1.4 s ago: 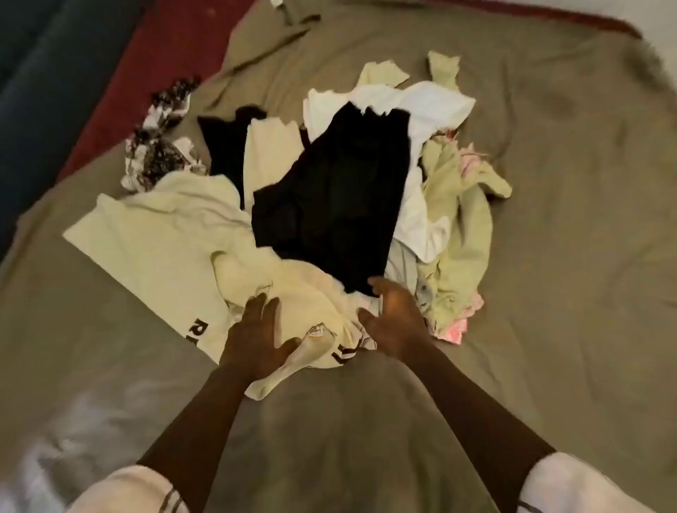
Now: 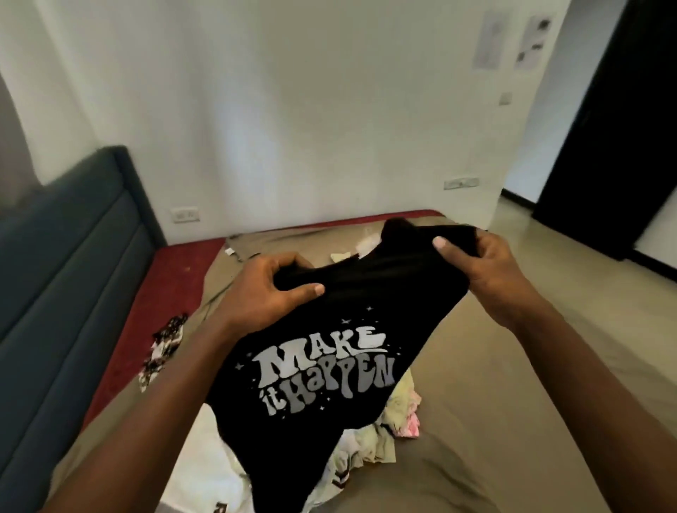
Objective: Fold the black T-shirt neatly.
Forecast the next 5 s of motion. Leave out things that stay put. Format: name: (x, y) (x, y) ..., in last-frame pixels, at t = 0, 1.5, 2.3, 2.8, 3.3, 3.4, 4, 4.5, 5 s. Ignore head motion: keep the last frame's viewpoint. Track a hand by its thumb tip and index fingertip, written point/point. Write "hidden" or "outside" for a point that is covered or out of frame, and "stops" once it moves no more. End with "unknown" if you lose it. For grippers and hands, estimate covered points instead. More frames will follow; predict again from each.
black printed T-shirt: (333, 349) (574, 442) (455, 470) outside (438, 475) (431, 466) (505, 486) (532, 441) (561, 290)
left hand: (318, 289)/(314, 283) (572, 365)/(566, 364) (479, 407)/(469, 412) (474, 413)/(434, 391) (454, 420)/(446, 413) (454, 404)/(444, 396) (424, 448)/(419, 444) (468, 351)/(465, 348) (485, 290)/(481, 289)
right hand: (434, 247)/(428, 238) (588, 386)/(560, 355) (485, 373)/(480, 372) (454, 431)/(450, 423) (453, 478)/(451, 475) (458, 480)/(449, 481) (580, 445)/(582, 446) (621, 367)/(618, 374) (669, 312)/(670, 319)

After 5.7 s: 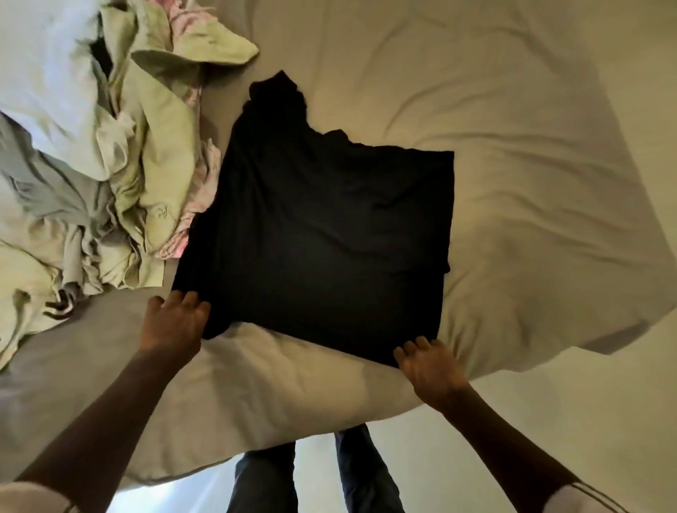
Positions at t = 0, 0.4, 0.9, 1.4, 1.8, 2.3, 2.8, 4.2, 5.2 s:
black printed T-shirt: (323, 238) (325, 232) (331, 236) (342, 222) (329, 199) (345, 205) (353, 209) (345, 223) (321, 249)
left hand: (192, 334)/(203, 311) (278, 261)/(276, 252) (315, 135)/(318, 127) (329, 117)/(325, 110) (436, 208)/(413, 211) (447, 251)/(433, 253) (457, 256)/(445, 258) (308, 145)/(308, 137) (358, 208)/(351, 171)
right hand: (415, 374)/(403, 351) (410, 251)/(408, 256) (446, 151)/(448, 154) (452, 140)/(472, 138) (467, 136)/(472, 141) (467, 140)/(470, 145) (470, 139)/(472, 144) (486, 162)/(481, 165) (385, 208)/(402, 185)

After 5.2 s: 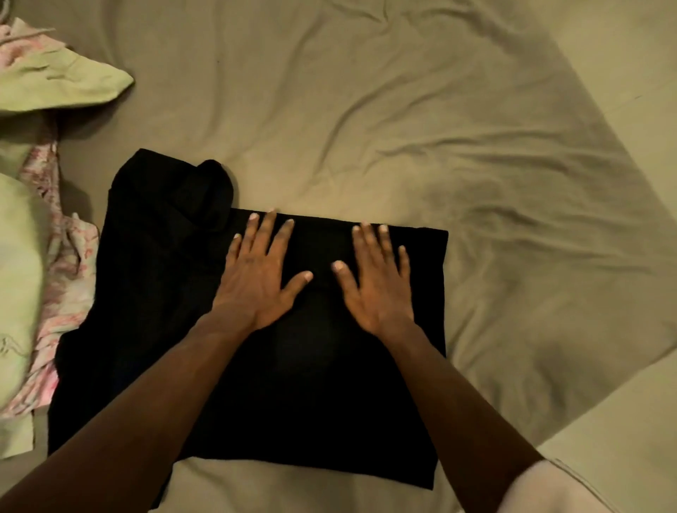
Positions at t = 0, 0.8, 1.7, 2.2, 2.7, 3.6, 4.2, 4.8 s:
black printed T-shirt: (264, 338) (264, 312) (279, 282) (273, 267) (273, 267) (245, 282) (252, 272) (247, 288)
light green garment: (21, 222) (21, 222) (21, 222) outside outside outside stops
left hand: (305, 269)/(286, 221) (211, 457)/(221, 425) (226, 293)/(216, 271) (35, 356)/(56, 374) outside (32, 329)/(28, 346) (49, 364)/(60, 363) (39, 331)/(38, 333)
right hand: (341, 263)/(358, 226) (378, 441)/(369, 424) (445, 311)/(457, 294) (170, 299)/(157, 294) (121, 283)/(114, 274) (82, 193)/(81, 187) (67, 374)/(74, 370) (142, 220)/(132, 203)

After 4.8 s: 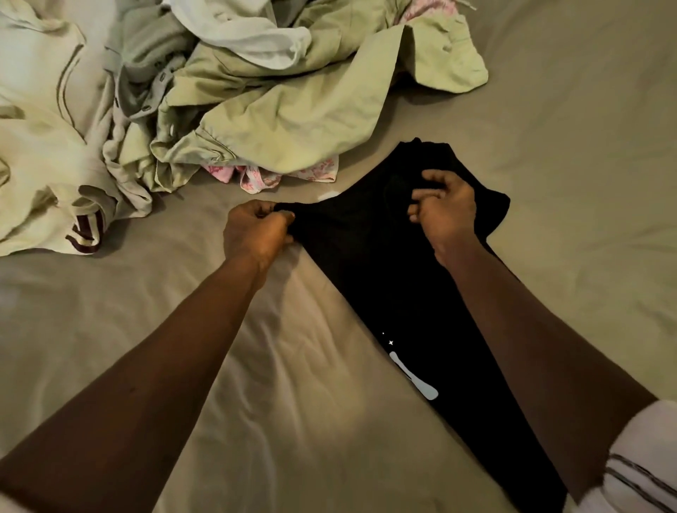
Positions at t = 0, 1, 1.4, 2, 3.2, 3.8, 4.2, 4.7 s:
black printed T-shirt: (444, 312) (473, 302) (471, 305) (452, 315) (490, 310) (487, 304) (483, 310) (487, 329)
left hand: (290, 211)/(289, 212) (299, 202)/(289, 215) (354, 200)/(340, 182) (396, 211)/(383, 201) (413, 113)/(407, 122) (365, 175)/(354, 179) (355, 192)/(344, 175) (417, 201)/(409, 142)
right hand: (423, 196)/(423, 177) (353, 274)/(343, 241) (411, 254)/(423, 242) (450, 221)/(502, 215) (419, 246)/(465, 216) (391, 266)/(400, 235) (393, 277)/(391, 252) (399, 283)/(462, 251)

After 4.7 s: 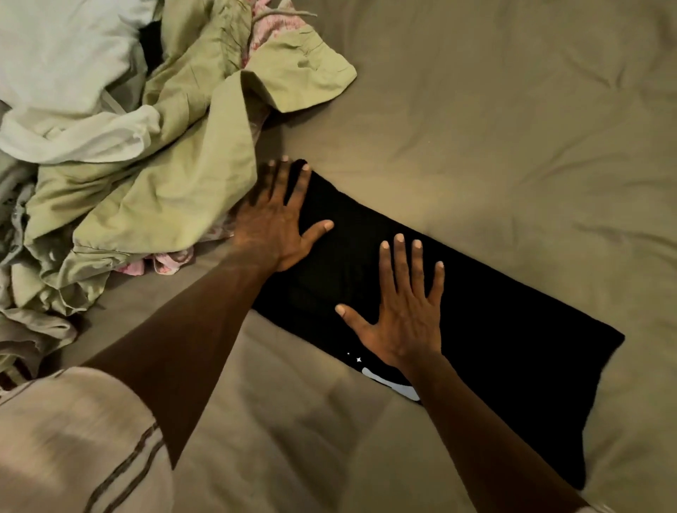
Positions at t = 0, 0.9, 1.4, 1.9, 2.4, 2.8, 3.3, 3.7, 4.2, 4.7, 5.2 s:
black printed T-shirt: (439, 312) (398, 300) (389, 302) (360, 294) (359, 282) (365, 287) (330, 272) (333, 268) (374, 285) (328, 267) (331, 269)
left hand: (329, 217)/(300, 164) (571, 483)/(562, 434) (467, 422)/(468, 406) (404, 368)/(407, 359) (455, 397)/(444, 366) (475, 399)/(470, 363) (312, 325)/(303, 299) (412, 377)/(396, 320) (395, 359)/(418, 348) (252, 263)/(240, 252) (279, 294)/(241, 286)
right hand: (342, 302)/(391, 245) (584, 333)/(595, 341) (545, 285)/(555, 275) (495, 260)/(493, 265) (508, 295)/(532, 291) (512, 289)/(513, 274) (418, 231)/(429, 213) (438, 262)/(447, 255) (483, 262)/(490, 239) (379, 235)/(409, 231) (399, 245)/(424, 239)

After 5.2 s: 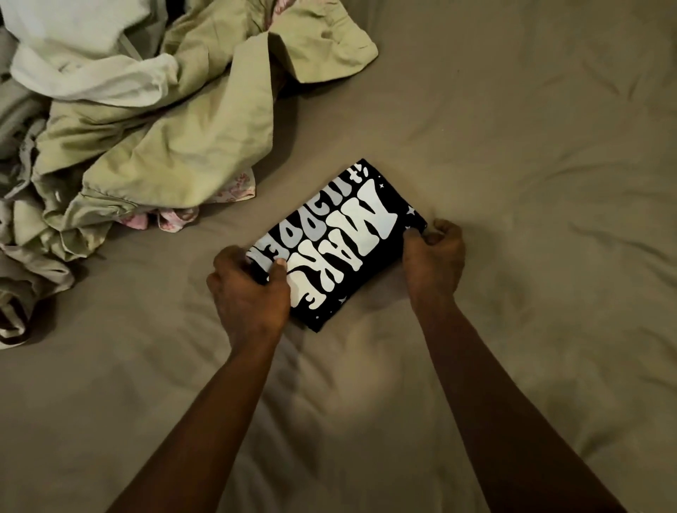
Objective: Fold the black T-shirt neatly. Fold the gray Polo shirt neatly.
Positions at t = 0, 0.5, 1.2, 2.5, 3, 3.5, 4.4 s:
black printed T-shirt: (336, 243) (399, 267) (572, 331) hidden hidden hidden hidden
left hand: (284, 262)/(246, 251) (333, 280)/(337, 252) (504, 303)/(484, 264) (50, 341)/outside unknown
right hand: (405, 227)/(429, 225) (477, 284)/(472, 264) (629, 385)/(664, 375) outside unknown

